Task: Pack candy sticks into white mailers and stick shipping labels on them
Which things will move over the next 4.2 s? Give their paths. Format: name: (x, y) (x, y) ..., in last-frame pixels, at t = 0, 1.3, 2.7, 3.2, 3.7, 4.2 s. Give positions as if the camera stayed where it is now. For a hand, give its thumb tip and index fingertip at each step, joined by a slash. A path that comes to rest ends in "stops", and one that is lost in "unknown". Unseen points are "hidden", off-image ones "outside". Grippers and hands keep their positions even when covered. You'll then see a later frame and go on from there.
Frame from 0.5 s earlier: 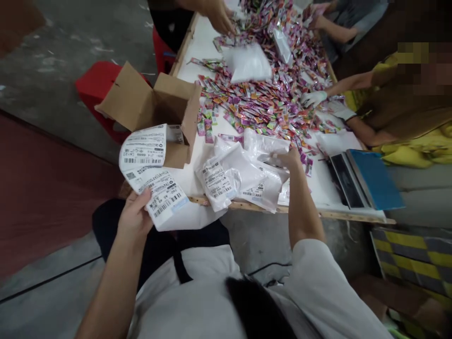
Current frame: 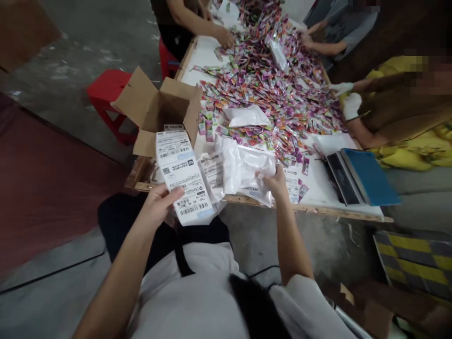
strip of shipping labels: (181, 175) (169, 169) (174, 179) (173, 181) (174, 177) (170, 168)
filled white mailer: (244, 169) (257, 173) stops
filled white mailer: (246, 117) (246, 117) (243, 102) (224, 168) (226, 168) (216, 175)
shipping label: (189, 193) (319, 169) (230, 172) hidden hidden hidden
left hand: (185, 189)/(182, 185) (181, 186)/(178, 188) (174, 184)/(181, 193) (175, 187)/(179, 194) (182, 199)/(182, 202) (175, 176)/(181, 177)
right hand: (256, 170)/(267, 164) (277, 141)/(273, 132) (251, 105)/(250, 102) (226, 185)/(217, 174) (222, 177)/(221, 166) (198, 193)/(189, 196)

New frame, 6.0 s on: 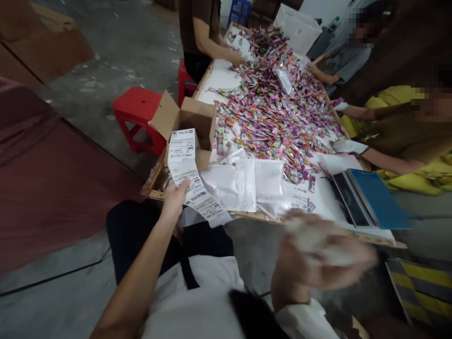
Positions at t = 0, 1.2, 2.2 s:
strip of shipping labels: (188, 174) (176, 169) (186, 161)
shipping label: hidden (256, 184) (235, 184)
left hand: (194, 178)/(192, 180) (178, 177)/(176, 175) (208, 202)/(192, 182)

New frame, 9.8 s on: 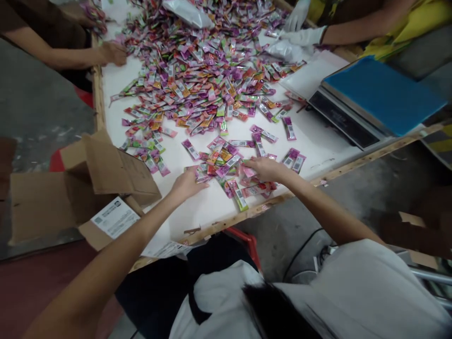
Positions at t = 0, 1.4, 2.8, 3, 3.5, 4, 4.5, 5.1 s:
bunch of candy sticks: (201, 173) (191, 144) (221, 151) (226, 153) (213, 137) (234, 191) (230, 175) (230, 206)
bunch of candy sticks: (247, 170) (229, 129) (264, 131) (257, 139) (268, 140) (284, 137) (303, 133) (256, 180)
left hand: (206, 182)/(198, 178) (196, 149)/(190, 144) (229, 157)/(220, 158) (233, 161)/(224, 157) (223, 152)/(219, 149) (231, 203)/(240, 197) (232, 182)/(234, 176) (225, 213)/(229, 203)
right hand: (254, 176)/(242, 166) (225, 139)/(230, 131) (250, 137)/(250, 136) (244, 151)/(250, 147) (261, 150)/(260, 143) unknown

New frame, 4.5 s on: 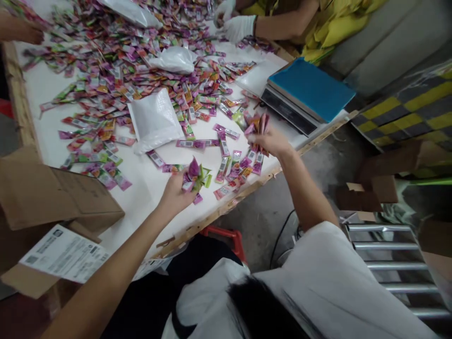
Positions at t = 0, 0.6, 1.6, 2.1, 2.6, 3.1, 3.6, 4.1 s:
bunch of candy sticks: (196, 176) (203, 207) (126, 170) (126, 159) (126, 153) (127, 169) (129, 164) (144, 193)
bunch of candy sticks: (257, 126) (226, 176) (218, 169) (199, 183) (200, 179) (210, 172) (204, 175) (190, 174)
left hand: (199, 182)/(200, 176) (199, 215)/(203, 203) (147, 170)/(149, 171) unknown
right hand: (241, 139)/(241, 134) (234, 185)/(231, 180) (219, 180)/(215, 172) (206, 187)/(206, 182) (203, 184)/(207, 181) (213, 179)/(214, 175) (208, 183)/(210, 178) (194, 182)/(187, 177)

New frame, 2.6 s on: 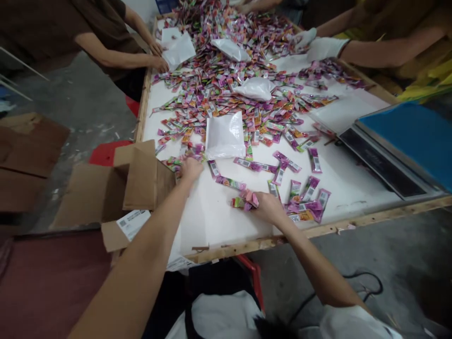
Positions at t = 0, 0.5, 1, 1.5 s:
bunch of candy sticks: (194, 156) (193, 171) (195, 167) (201, 197)
bunch of candy sticks: (246, 200) (258, 196) (251, 197) (242, 194)
left hand: (203, 168)/(199, 167) (200, 179)/(194, 179) (205, 172)/(199, 172) (204, 206)/(199, 199)
right hand: (248, 206)/(252, 204) (259, 205)/(261, 201) (253, 207)/(256, 203) (244, 203)/(239, 195)

